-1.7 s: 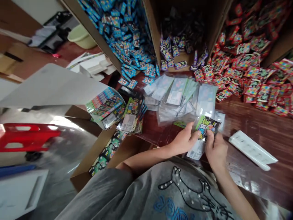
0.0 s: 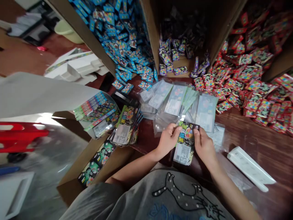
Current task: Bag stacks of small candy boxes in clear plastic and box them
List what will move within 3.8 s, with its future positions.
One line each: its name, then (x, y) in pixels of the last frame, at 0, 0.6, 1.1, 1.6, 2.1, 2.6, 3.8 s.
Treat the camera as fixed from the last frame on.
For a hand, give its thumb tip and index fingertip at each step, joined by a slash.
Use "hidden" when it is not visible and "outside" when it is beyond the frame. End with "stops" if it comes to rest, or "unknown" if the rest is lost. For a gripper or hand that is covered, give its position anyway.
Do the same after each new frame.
clear plastic bag with black and green printed card: (185, 143) (184, 139) (185, 133) stops
stack of blue candy boxes: hidden hidden hidden (182, 98) (221, 169) (211, 163) (218, 167)
stack of red candy boxes: (223, 107) (223, 107) (220, 105) (265, 153) (241, 171) (235, 171) (238, 175)
left hand: (180, 127)/(179, 130) (186, 120)/(184, 122) unknown
right hand: (194, 130)/(192, 131) (197, 124)/(194, 120) (215, 111)/(224, 100) (256, 148)/(247, 150) (242, 180)/(250, 168) (229, 180)/(236, 160) outside

